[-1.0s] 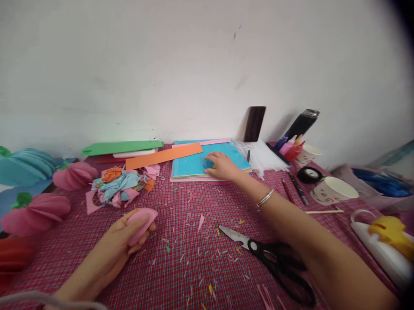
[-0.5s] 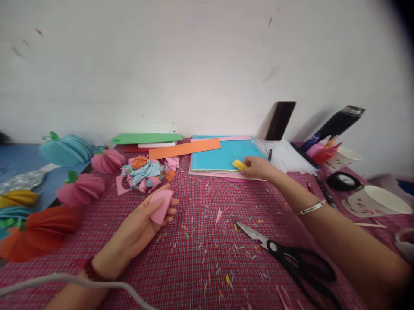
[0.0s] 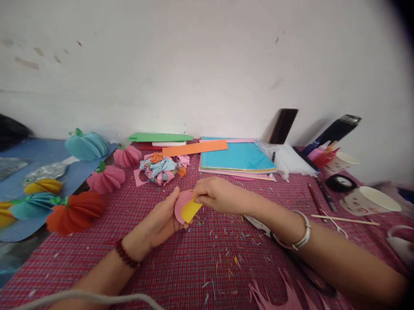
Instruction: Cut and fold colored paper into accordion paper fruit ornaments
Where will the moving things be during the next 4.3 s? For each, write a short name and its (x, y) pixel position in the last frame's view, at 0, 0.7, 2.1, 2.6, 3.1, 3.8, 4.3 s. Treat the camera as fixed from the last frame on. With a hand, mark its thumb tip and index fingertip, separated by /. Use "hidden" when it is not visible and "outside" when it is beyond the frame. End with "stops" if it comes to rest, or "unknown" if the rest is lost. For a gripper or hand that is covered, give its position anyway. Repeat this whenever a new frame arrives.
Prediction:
stack of pink paper cutouts: (183, 205) (182, 189) (161, 184) (166, 183) (166, 183) (172, 184) (179, 223)
yellow paper template: (191, 209) (174, 200) (154, 196) (159, 195) (159, 196) (166, 197) (183, 206)
left hand: (183, 190)/(197, 198) (182, 191)/(185, 195) (167, 189)/(163, 179) (169, 194)/(166, 184) (168, 195)/(165, 183) (175, 194)/(175, 187) (183, 192)/(191, 194)
right hand: (199, 199)/(196, 205) (205, 184)/(201, 182) (269, 153)/(263, 156) (265, 176)/(264, 173) (265, 177)/(264, 173) (263, 173)/(262, 175) (207, 192)/(202, 192)

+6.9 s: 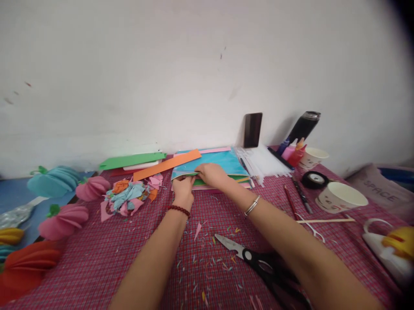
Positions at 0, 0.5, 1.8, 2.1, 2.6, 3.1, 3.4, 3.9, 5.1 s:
orange paper strip: (167, 164) (167, 164) (167, 164) (166, 166) (204, 172) (209, 176) (208, 175) (208, 172) (206, 175)
left hand: (195, 174)/(192, 168) (193, 171)/(189, 166) (199, 196)/(196, 183) (204, 200)/(197, 185) (202, 199)/(197, 194) (123, 162)/(139, 173) (191, 183)/(192, 175) (194, 181)/(196, 174) (190, 190)/(184, 174)
right hand: (199, 174)/(197, 176) (198, 169)/(198, 171) (195, 172)/(193, 168) (176, 167)/(170, 160) (214, 173)/(206, 167) (238, 192)/(227, 184) (217, 179)/(213, 168) (214, 174)/(211, 169) (222, 186)/(225, 167)

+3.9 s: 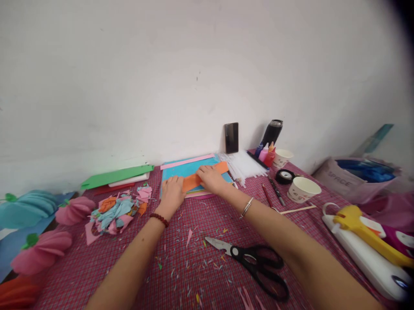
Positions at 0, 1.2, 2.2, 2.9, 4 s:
orange paper strip: (195, 179) (194, 182) (196, 189) (191, 191) (189, 191)
black-handled scissors: (243, 255) (243, 255) (243, 255) (243, 255) (206, 178)
jagged pink paper offcut: (249, 301) (249, 301) (249, 301) (249, 301) outside
left hand: (183, 190)/(184, 182) (180, 199)/(173, 184) (197, 190)/(195, 177) (127, 205)/(127, 189) outside/(225, 307)
right hand: (201, 181)/(198, 176) (210, 191)/(211, 173) (216, 176)/(212, 167) (201, 183)/(201, 173) (212, 187)/(211, 180)

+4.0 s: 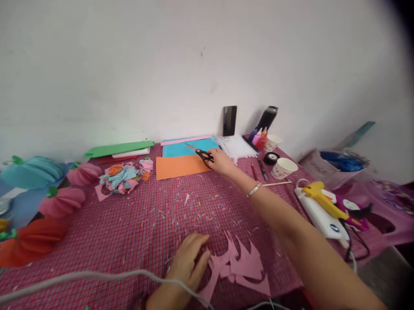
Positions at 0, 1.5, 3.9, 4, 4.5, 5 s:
jagged pink paper offcut: (236, 267) (232, 249) hidden hidden hidden (155, 184)
left hand: (208, 256)/(213, 240) (237, 257)/(238, 266) (226, 186)/(220, 168) (221, 184)/(215, 165) (101, 266)/(109, 257) outside
right hand: (208, 162)/(208, 157) (247, 255)/(243, 257) (204, 184)/(190, 185) (205, 182)/(193, 183) (152, 169)/(160, 181) (101, 200)/(98, 204)

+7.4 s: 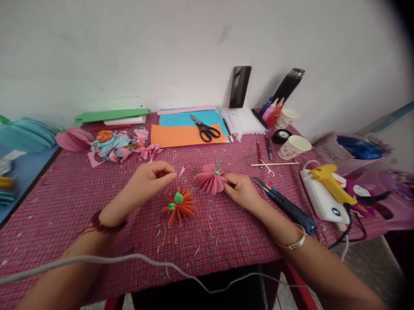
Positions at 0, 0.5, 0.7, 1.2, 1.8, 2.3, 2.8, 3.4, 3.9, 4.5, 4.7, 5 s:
orange accordion paper fruit: (179, 208) (179, 208) (179, 208) (179, 208) (179, 208) (179, 208) (179, 208) (179, 208) (179, 208) (179, 208) (183, 208) (179, 190)
pink accordion paper fruit: (212, 179) (209, 179) (210, 180) (211, 181) (212, 182) (212, 182) (211, 181) (219, 171) (218, 174) stops
pink accordion paper fruit: (74, 139) (74, 139) (74, 139) (74, 139) (75, 138) (75, 139) (118, 156) (211, 193) (235, 214) (232, 217) stops
left hand: (177, 177)/(174, 181) (195, 175)/(200, 178) (169, 174)/(174, 170) (52, 148)/(49, 150) (81, 142)/(78, 150) (73, 147)/(77, 150) unknown
right hand: (220, 183)/(221, 190) (218, 182)/(218, 189) (219, 185)/(220, 190) (221, 187)/(219, 189) (221, 187)/(220, 191) (221, 187)/(220, 190) (220, 187)/(219, 190) (223, 180)/(221, 185) (229, 179)/(227, 184) (226, 184)/(227, 187) (227, 180)/(227, 186) (229, 177)/(227, 182)

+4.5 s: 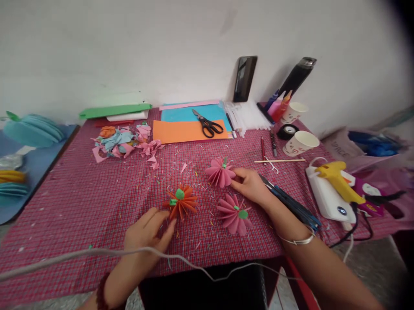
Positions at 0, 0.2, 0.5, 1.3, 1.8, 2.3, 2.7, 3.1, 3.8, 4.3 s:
orange accordion paper fruit: (181, 203) (186, 203) (181, 186) (201, 157) stops
pink accordion paper fruit: (220, 173) (221, 174) (222, 172) (222, 167) (228, 162) (231, 160) (232, 160) (232, 159) (230, 160) (234, 155)
left hand: (173, 219)/(173, 218) (170, 213)/(175, 217) (163, 184)/(172, 184) (176, 158)/(177, 153) (220, 169)/(222, 167) (224, 162)/(224, 154) (217, 178)/(214, 181) (229, 167)/(222, 170) (177, 184)/(169, 197) (164, 174)/(159, 189)
right hand: (228, 180)/(229, 183) (229, 176)/(229, 182) (231, 173)/(230, 178) (231, 172)/(232, 178) (237, 167)/(237, 174) (236, 170)/(238, 173) (241, 167)/(243, 172) (237, 171)/(240, 175) (235, 172)/(239, 177) (232, 170)/(235, 174)

